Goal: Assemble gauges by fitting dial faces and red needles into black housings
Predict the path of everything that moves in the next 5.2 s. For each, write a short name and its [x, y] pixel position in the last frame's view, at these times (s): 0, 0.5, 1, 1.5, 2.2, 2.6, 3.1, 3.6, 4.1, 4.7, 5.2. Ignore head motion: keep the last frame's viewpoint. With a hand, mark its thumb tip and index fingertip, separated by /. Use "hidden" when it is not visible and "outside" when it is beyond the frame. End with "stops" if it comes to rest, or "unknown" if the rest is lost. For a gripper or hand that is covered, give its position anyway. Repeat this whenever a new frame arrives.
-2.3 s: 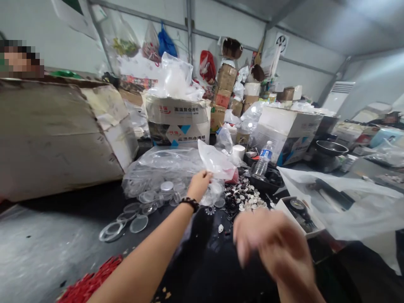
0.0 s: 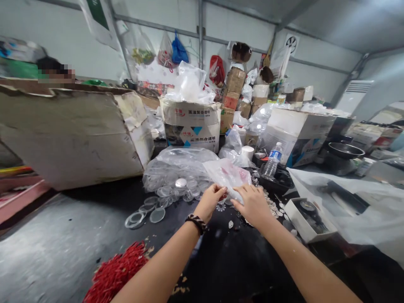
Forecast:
large bunch of red needles: [117, 271] [117, 271] [117, 271] [70, 297] [116, 284] [126, 278] [128, 282] [126, 283] [121, 283] outside hidden
left hand: [228, 186]/[227, 185] [220, 194]/[218, 193] outside/[79, 280] [137, 275]/[135, 239] [139, 249]/[147, 232] [157, 238]/[168, 220] [135, 269]/[140, 248] [126, 244]/[136, 230] [146, 237]/[151, 228] [129, 247]/[135, 239] unknown
right hand: [234, 200]/[235, 191] [254, 168]/[253, 171] [199, 223]/[195, 206] outside/[126, 243] [154, 288]/[167, 228] [179, 247]/[182, 224] [152, 293]/[157, 238] outside/[154, 240] [147, 275]/[150, 262] [145, 261]/[145, 259] unknown

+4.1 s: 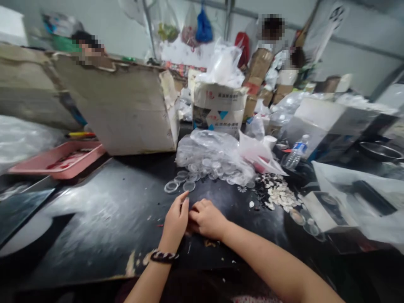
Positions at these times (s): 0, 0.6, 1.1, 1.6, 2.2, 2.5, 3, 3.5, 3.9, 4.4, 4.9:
large bunch of red needles: [191, 219] [194, 212] hidden hidden [263, 170] [258, 146] hidden hidden hidden hidden hidden
small bunch of red needles: hidden hidden [207, 216] [207, 216] [207, 216] [207, 216] [207, 216] [210, 213] [212, 210] [210, 212] [217, 210]
left hand: [187, 198]/[189, 192] [180, 201]/[182, 197] unknown
right hand: [189, 225]/[189, 217] [191, 214]/[188, 213] unknown

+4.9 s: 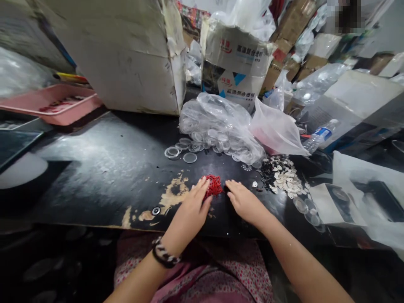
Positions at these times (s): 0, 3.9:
small bunch of red needles: [213, 185] [277, 137]
left hand: [209, 200]/[210, 185] [292, 117]/[288, 116]
right hand: [232, 190]/[227, 180] [304, 144]/[296, 143]

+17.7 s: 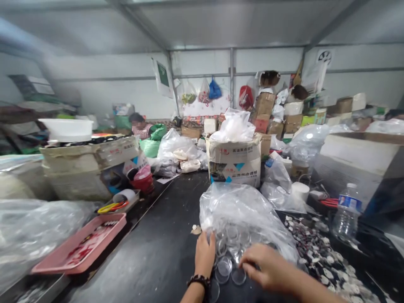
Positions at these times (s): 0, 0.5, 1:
clear bag of round lenses: [243, 223] [228, 219] [228, 219]
right hand: [246, 265]/[239, 271] [210, 146]/[213, 141] [209, 166]/[212, 166]

